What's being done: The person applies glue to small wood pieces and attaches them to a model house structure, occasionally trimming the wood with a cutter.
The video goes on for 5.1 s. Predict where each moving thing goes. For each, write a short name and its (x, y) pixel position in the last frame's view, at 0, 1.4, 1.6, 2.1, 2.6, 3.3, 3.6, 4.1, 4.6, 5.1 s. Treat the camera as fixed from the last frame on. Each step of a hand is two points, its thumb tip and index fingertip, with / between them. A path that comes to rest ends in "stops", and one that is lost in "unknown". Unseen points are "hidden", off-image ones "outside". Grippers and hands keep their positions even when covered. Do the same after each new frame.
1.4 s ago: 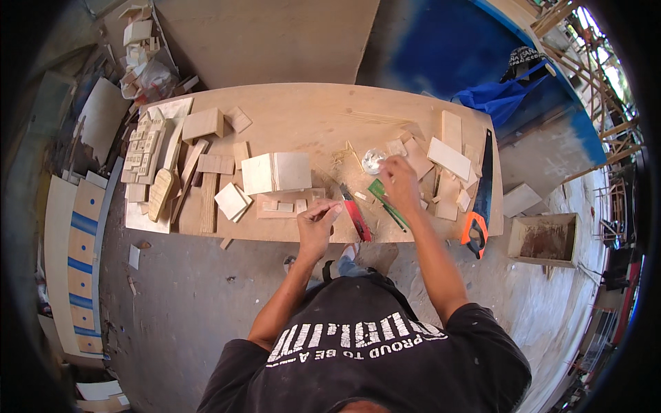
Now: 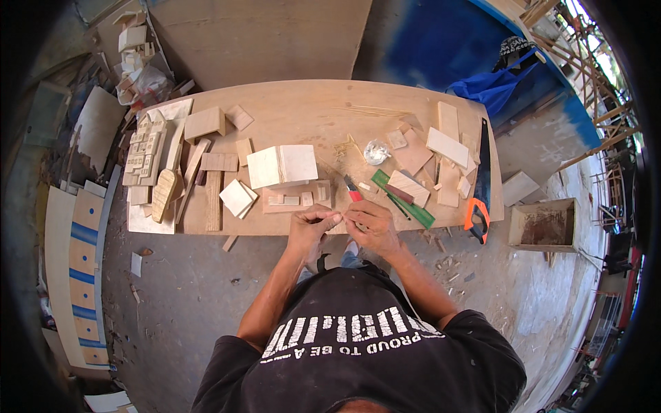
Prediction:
tiny wood strip: (342, 215) (324, 220) (318, 230) (309, 248) (310, 238) (313, 197) stops
left hand: (339, 217)/(337, 218) (317, 223)/(320, 217) (312, 232)/(314, 225) (305, 249)/(305, 247) (303, 242)/(305, 237) (301, 207)/(307, 196) stops
right hand: (348, 220)/(346, 215) (333, 224)/(331, 219) (323, 234)/(322, 227) (315, 255)/(315, 249) (311, 244)/(315, 241) (316, 203)/(319, 200) (315, 204)/(318, 201) (315, 205)/(316, 202) (318, 203)/(318, 198) (315, 200)/(317, 199)

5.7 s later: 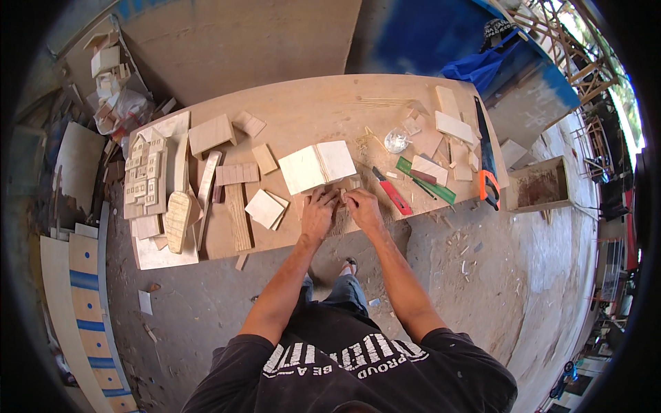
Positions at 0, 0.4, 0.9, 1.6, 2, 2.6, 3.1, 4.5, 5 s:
right hand: (349, 198)/(347, 194) (348, 195)/(348, 192) (349, 195)/(348, 193) (350, 196)/(348, 193) (348, 194)/(349, 191) (348, 194)/(349, 191) (346, 194)/(348, 192) (391, 183)/(390, 180) (387, 166)/(388, 167)

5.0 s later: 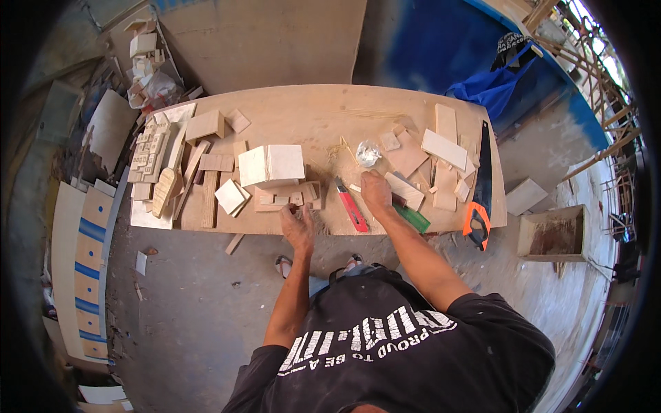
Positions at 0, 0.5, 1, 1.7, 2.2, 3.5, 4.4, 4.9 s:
thin wooden pick: hidden hidden (307, 203) (304, 204) (305, 205) (309, 202) (325, 203) (317, 202)
left hand: (306, 205)/(294, 205) (305, 209)/(296, 205) (302, 208)/(297, 202) (302, 209)/(298, 203) (303, 209)/(299, 202) (305, 211)/(298, 204) (304, 213)/(300, 194) (300, 211)/(305, 188)
right hand: (363, 179)/(365, 181) (343, 168)/(346, 168) (315, 204)/(314, 201) (309, 203)/(307, 198) (310, 203)/(309, 199) (316, 204)/(314, 199) (331, 205)/(332, 200) (325, 206)/(325, 199)

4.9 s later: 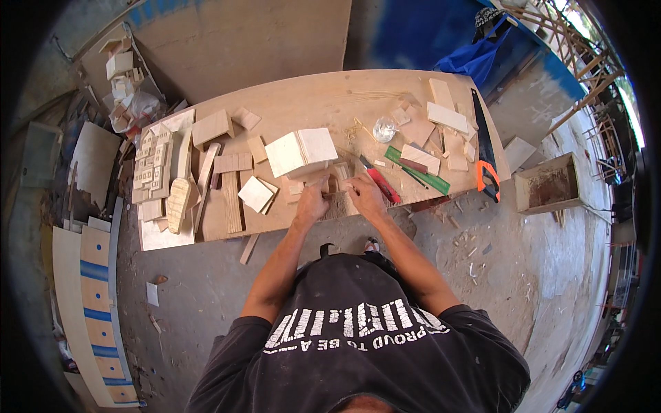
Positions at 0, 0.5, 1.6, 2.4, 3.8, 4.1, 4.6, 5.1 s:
small square wooden panel: (334, 185) (332, 186) (332, 186) (332, 186) (319, 191) (314, 193) (321, 200) (344, 200)
left hand: (327, 197)/(327, 173) (320, 217)/(315, 220) (293, 241)/(293, 239) (298, 195)/(296, 188) (311, 196)/(314, 195) (309, 201)/(311, 199) (314, 206)/(315, 199) (352, 203)/(343, 192)
right hand: (352, 187)/(351, 180) (348, 199)/(347, 191) (346, 201)/(348, 186) (338, 197)/(337, 176) (325, 204)/(324, 184) (322, 207)/(319, 189) (325, 205)/(325, 202) (355, 196)/(356, 195)

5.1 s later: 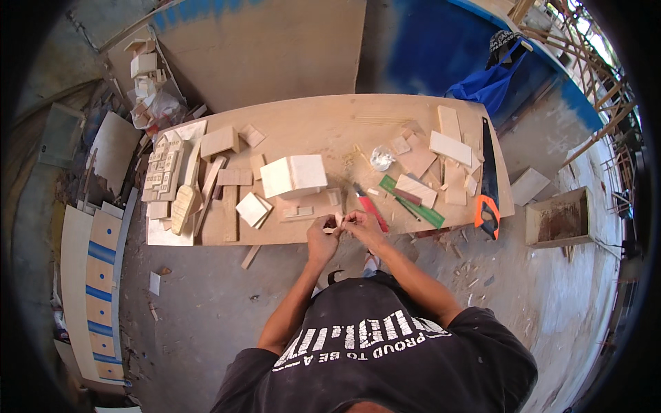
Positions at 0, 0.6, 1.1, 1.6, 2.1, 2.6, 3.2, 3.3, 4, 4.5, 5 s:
small square wooden panel: (336, 223) (364, 190) (372, 180) (372, 182) (370, 181) (369, 178) (377, 177) (378, 178) (379, 176) (382, 182) (380, 184)
glue applicator stick: hidden (383, 158) (381, 159) (376, 159) (373, 158) (389, 151) (391, 170) (395, 167) (411, 154) (394, 179) (390, 181)
left hand: (342, 227)/(334, 215) (377, 191)/(362, 169) (385, 191)/(367, 163) (384, 194)/(368, 163) (381, 194)/(365, 165) (377, 187)/(367, 166) (380, 183)/(377, 166) (381, 184)/(378, 166) (383, 184)/(378, 165) (380, 190)/(380, 171) (379, 193)/(379, 174)
right hand: (346, 220)/(347, 220) (388, 161)/(387, 159) (384, 156)/(383, 155) (379, 157)/(378, 158) (376, 157)/(376, 158) (400, 150)/(398, 149) (403, 171)/(401, 168) (407, 169)/(405, 165) (408, 174)/(409, 159) (405, 185)/(400, 179) (401, 184)/(397, 179)

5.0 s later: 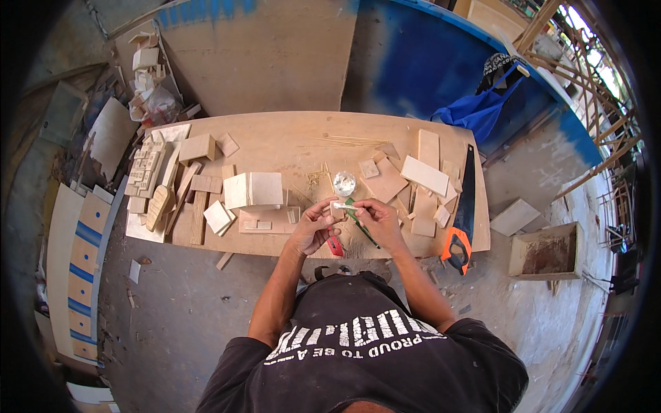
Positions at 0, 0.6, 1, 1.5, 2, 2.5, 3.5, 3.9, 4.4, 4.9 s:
small square wooden panel: (337, 209) (330, 205) (325, 201) (327, 206) (322, 204) (325, 208) (320, 209) (320, 211) (320, 210) (316, 207)
glue applicator stick: (346, 206) (340, 206) (336, 209) (339, 200) (334, 213) (336, 214) (335, 203) (330, 212) stops
left hand: (331, 219)/(337, 198) (326, 214)/(327, 194) (322, 211)/(320, 192) (321, 214)/(325, 195) (318, 212)/(320, 194) (321, 219)/(322, 198) (316, 218)/(318, 198) (312, 220)/(319, 202) (312, 218)/(319, 201) (311, 214)/(315, 197)
right hand: (358, 211)/(354, 205) (352, 211)/(348, 205) (348, 216)/(344, 209) (348, 206)/(346, 199) (349, 218)/(347, 210) (351, 219)/(348, 212) (347, 212)/(346, 207) (345, 215)/(342, 209) (344, 212)/(341, 206) (341, 221)/(340, 215)

